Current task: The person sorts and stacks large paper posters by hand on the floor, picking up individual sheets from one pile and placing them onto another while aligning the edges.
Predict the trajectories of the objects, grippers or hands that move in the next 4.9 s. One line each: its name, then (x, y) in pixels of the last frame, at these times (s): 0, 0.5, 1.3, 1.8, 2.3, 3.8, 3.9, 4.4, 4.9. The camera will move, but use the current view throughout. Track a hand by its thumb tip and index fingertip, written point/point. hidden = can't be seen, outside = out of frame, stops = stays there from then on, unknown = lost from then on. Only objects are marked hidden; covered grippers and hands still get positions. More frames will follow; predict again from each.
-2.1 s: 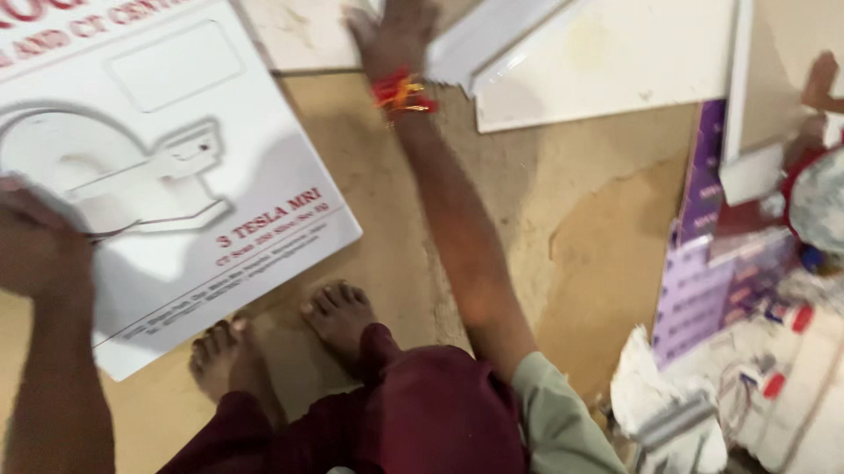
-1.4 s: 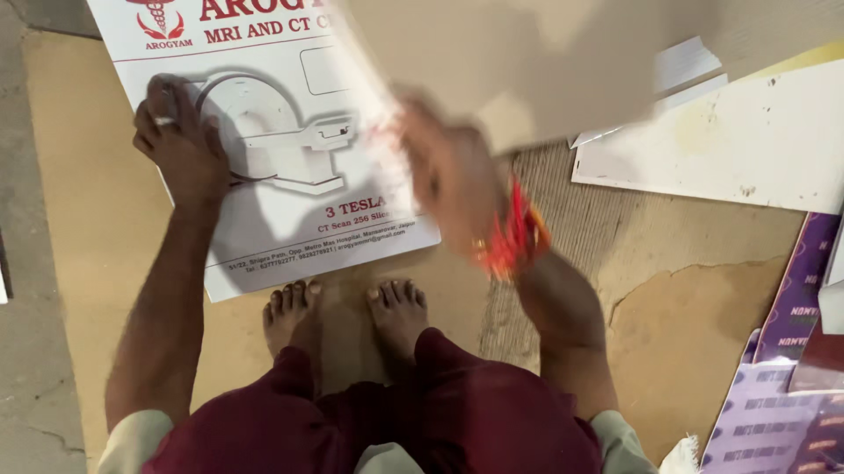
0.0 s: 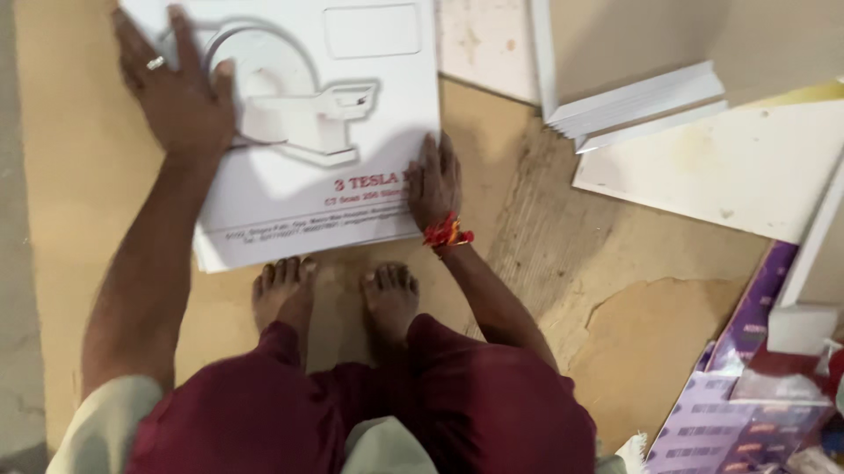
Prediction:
white MRI poster with brown back: (301, 95) (277, 90) (277, 90) hidden hidden hidden hidden hidden hidden
white MRI poster with brown back: (673, 26) (673, 26) (262, 84) (273, 79) (267, 91) (233, 84) (249, 56) (253, 65) (262, 66)
left hand: (225, 66)/(172, 12) (219, 70)/(149, 15) (86, 34)/(128, 14) (179, 49)/(117, 7) (219, 123)/(159, 66) (139, 91)/(55, 38) (177, 63)/(95, 14) unknown
right hand: (414, 163)/(432, 133) (531, 70)/(546, 34) (430, 167)/(414, 151) (418, 167)/(425, 139) (411, 172)/(414, 136) (415, 180)/(425, 155) (414, 166)/(435, 140) (408, 179)/(427, 142) (378, 195)/(416, 160)

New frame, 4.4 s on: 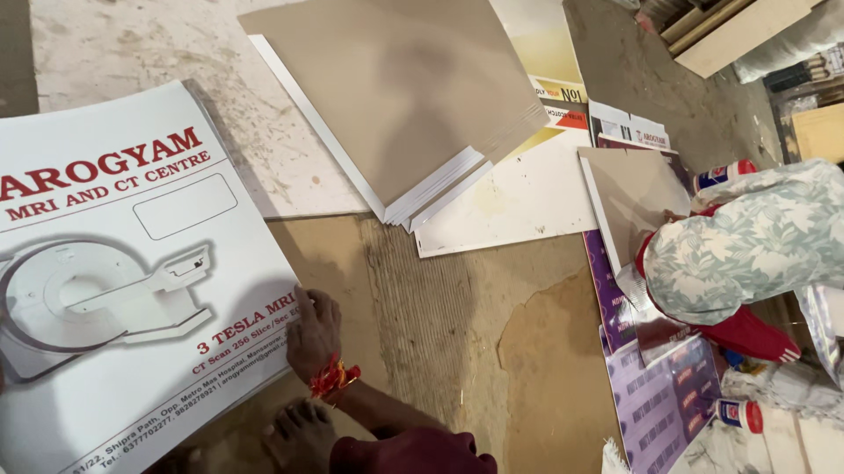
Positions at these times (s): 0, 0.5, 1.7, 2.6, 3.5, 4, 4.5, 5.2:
white MRI poster with brown back: (396, 86) (396, 86) (269, 183) (66, 265) (129, 267) stops
right hand: (294, 323)/(300, 286) (273, 348)/(298, 303) (289, 301)/(273, 272) (241, 275)/(234, 250) (289, 300)/(289, 266) (269, 305)/(277, 271) (266, 307)/(284, 271) (280, 435)/(273, 417)

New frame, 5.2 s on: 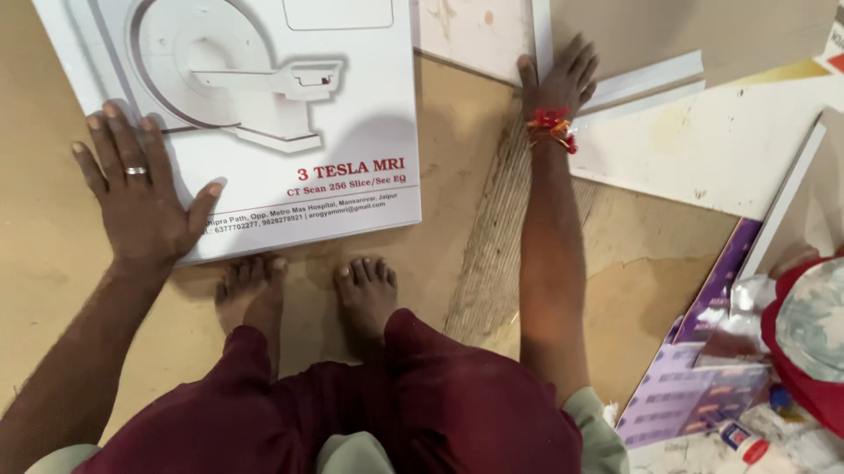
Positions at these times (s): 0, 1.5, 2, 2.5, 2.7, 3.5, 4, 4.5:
white MRI poster with brown back: (679, 20) (249, 56) stops
white MRI poster with brown back: hidden outside outside outside outside (694, 15) (203, 99) (209, 54)
left hand: (215, 179)/(139, 118) (123, 84)/(40, 41) unknown
right hand: (347, 285)/(345, 267) (383, 151)/(408, 113) (373, 149)/(406, 112) (369, 148)/(403, 112) (369, 147)/(405, 110) (344, 282)/(345, 268) (382, 221)/(355, 189) (400, 163)/(395, 136)

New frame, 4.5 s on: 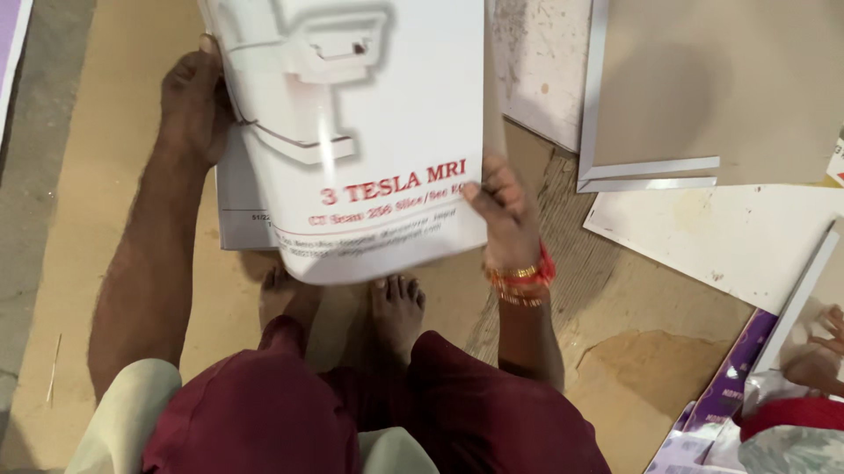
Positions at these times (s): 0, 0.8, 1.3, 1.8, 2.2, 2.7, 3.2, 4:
white MRI poster with brown back: (725, 72) (725, 72) (725, 72) (725, 72) (725, 72) (725, 72) (784, 123) (362, 65)
left hand: (207, 40)/(229, 54) (259, 55)/(220, 10) (302, 9)/outside unknown
right hand: (468, 189)/(467, 165) (436, 178)/(479, 150) (432, 177)/(477, 152) (427, 180)/(471, 156) (438, 193)/(475, 170) (383, 304)/(385, 286) (384, 297)/(387, 280) (476, 175)/(489, 152)

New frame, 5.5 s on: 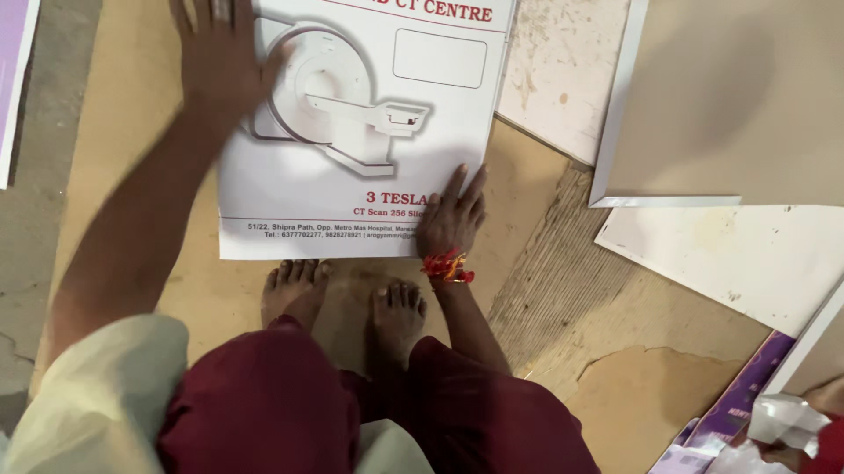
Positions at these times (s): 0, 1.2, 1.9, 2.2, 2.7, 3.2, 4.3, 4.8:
white MRI poster with brown back: (738, 92) (755, 135) (355, 117) (348, 101) (371, 94) (371, 94) hidden hidden
left hand: (291, 76)/(239, 12) (298, 192)/(270, 138) (227, 55)/(230, 26) (250, 48)/(229, 6) (298, 41)/outside (310, 14)/outside (279, 57)/(228, 47) (295, 48)/(275, 14)
right hand: (437, 193)/(466, 165) (382, 309)/(385, 292) (472, 219)/(472, 205) (462, 206)/(482, 186) (439, 190)/(477, 166) (446, 195)/(482, 171) (481, 146)/(502, 114) (477, 138)/(510, 114)

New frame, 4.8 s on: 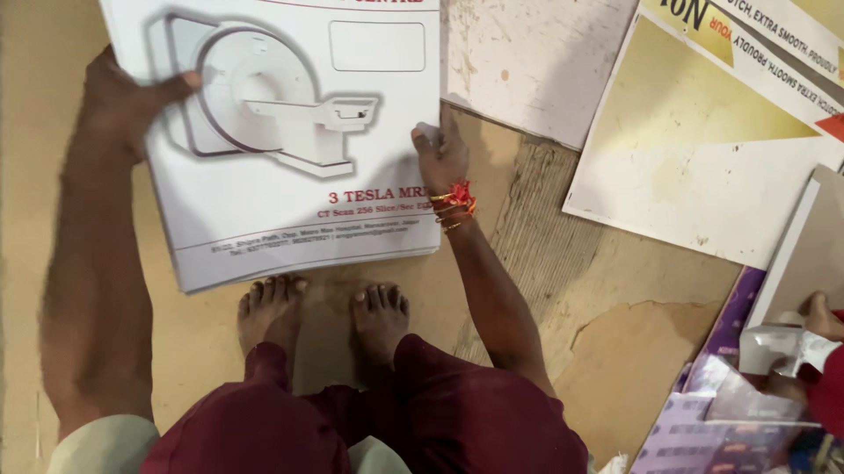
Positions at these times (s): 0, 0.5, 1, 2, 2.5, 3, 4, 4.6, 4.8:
stack of white MRI posters: (290, 99) (339, 162) (438, 121) (412, 118) (395, 122) (373, 208) (341, 114) (352, 108) (342, 112)
left hand: (198, 79)/(169, 46) (175, 197)/(137, 169) (155, 109)/(138, 46) (289, 286)/(290, 261) (299, 276)/(301, 257) (256, 192)/(235, 162) (338, 220)/(330, 160) (341, 208)/(336, 151) (328, 209)/(328, 159)
right hand: (418, 133)/(447, 101) (396, 252)/(409, 232) (366, 288)/(367, 275) (363, 282)/(364, 273) (363, 283)/(362, 270) (361, 294)/(364, 276) (422, 139)/(435, 158) (425, 134)/(438, 145) (423, 145)/(446, 168)

